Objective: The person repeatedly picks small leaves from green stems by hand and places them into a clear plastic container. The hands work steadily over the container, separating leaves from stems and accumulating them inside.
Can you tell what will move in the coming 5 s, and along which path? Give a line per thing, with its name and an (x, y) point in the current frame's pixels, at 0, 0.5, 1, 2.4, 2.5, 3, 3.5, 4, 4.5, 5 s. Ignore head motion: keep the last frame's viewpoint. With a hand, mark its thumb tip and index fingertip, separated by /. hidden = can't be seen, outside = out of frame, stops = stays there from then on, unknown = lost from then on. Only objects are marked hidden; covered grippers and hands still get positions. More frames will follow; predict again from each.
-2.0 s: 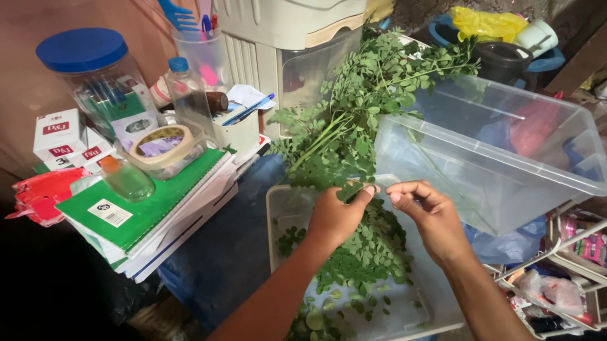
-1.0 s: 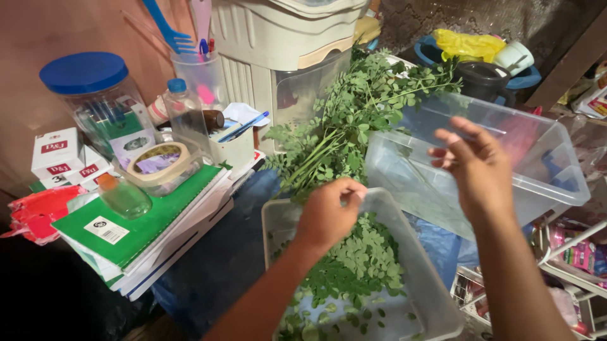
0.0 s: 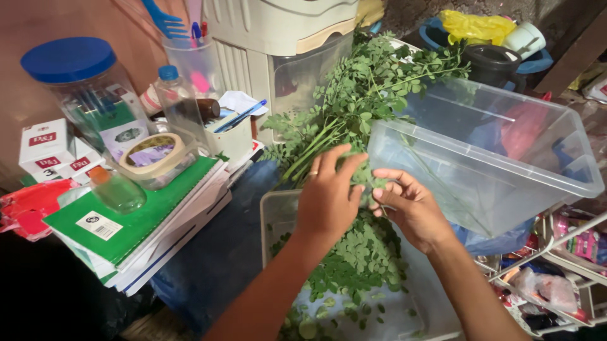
left hand: (359, 187)/(362, 160) (367, 183)/(358, 186) (360, 180)/(353, 185) (356, 182)/(354, 183) (366, 193)/(361, 191) (366, 203)/(354, 188) (364, 202)/(352, 179) (364, 203)/(357, 169) (370, 205)/(356, 183) (362, 184)/(355, 185)
right hand: (379, 192)/(375, 175) (377, 193)/(380, 165) (385, 189)/(387, 167) (378, 199)/(367, 183) (376, 194)/(372, 177) (375, 195)/(379, 169) (372, 200)/(376, 167) (369, 203)/(373, 170) (373, 198)/(375, 167) (362, 210)/(372, 162)

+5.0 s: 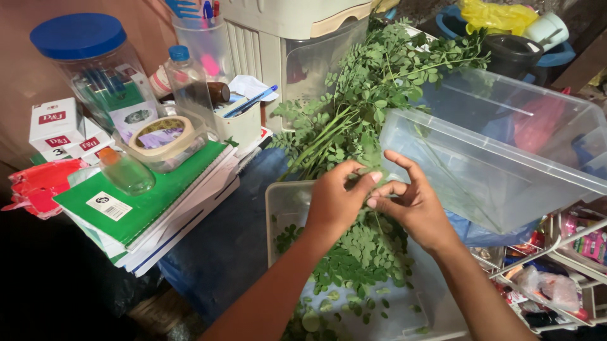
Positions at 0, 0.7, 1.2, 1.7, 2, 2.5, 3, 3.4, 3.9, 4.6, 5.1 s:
shallow clear plastic container: (355, 263) (355, 263) (355, 263) (355, 263) (355, 263) (355, 263) (355, 263) (364, 260) (378, 254) stops
branched green leafy sprig: (370, 182) (356, 170) (372, 177) (374, 184) (387, 192) (446, 146) hidden hidden hidden hidden hidden
left hand: (376, 176)/(367, 177) (362, 163)/(359, 162) (379, 188)/(373, 182) (376, 187)/(368, 171) (368, 198)/(372, 183) (442, 154)/(451, 125) (439, 142)/(443, 121) (362, 195)/(352, 195) (362, 213)/(374, 214) (390, 196)/(385, 189) (404, 200)/(397, 185)
right hand: (374, 203)/(385, 154) (374, 207)/(376, 166) (383, 195)/(387, 160) (385, 196)/(396, 157) (390, 186)/(402, 156) (464, 134)/(479, 112) (482, 123)/(486, 101) (405, 178)/(411, 145) (407, 189)/(396, 167) (414, 181)/(405, 167) (408, 190)/(405, 172)

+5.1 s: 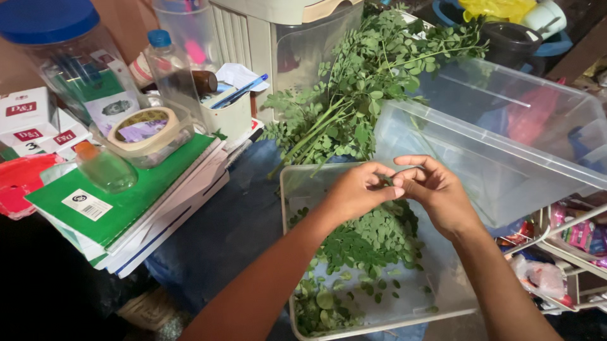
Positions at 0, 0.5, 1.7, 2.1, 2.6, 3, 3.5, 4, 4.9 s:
short green leafy sprig: (389, 183) (395, 183) (397, 184) (391, 187) (392, 184) (394, 184) (392, 179) (466, 121) hidden
left hand: (397, 192)/(390, 177) (388, 187)/(386, 184) (391, 186)/(389, 177) (386, 188)/(384, 185) (385, 181)/(389, 175) (386, 184)/(389, 180) (375, 177)/(384, 171) (460, 108)/(475, 108) (386, 194)/(393, 192)
right hand: (401, 182)/(398, 163) (412, 174)/(410, 157) (407, 176)/(407, 161) (398, 184)/(400, 165) (403, 183)/(402, 166) (404, 181)/(406, 167) (408, 184)/(408, 170) (486, 138)/(488, 121) (429, 165)/(425, 153)

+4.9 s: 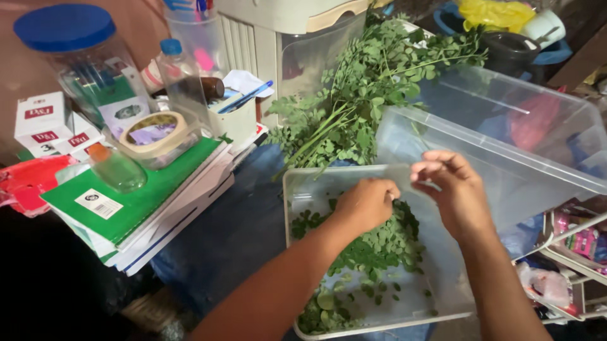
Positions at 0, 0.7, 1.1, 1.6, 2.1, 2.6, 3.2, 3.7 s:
tiny dark green sprig: hidden (400, 197) (404, 184) (395, 180) (405, 182) stops
left hand: (389, 197)/(396, 195) (390, 199)/(389, 197) (396, 189)/(393, 185) (404, 186)/(397, 175) (400, 184)/(397, 179) (391, 177)/(386, 172) (396, 181)/(393, 176) (404, 181)/(400, 171)
right hand: (431, 169)/(428, 157) (424, 181)/(419, 166) (418, 182)/(416, 167) (414, 181)/(415, 168) (417, 183)/(420, 164) (423, 178)/(426, 162) (417, 182)/(423, 162) (414, 183)/(419, 164)

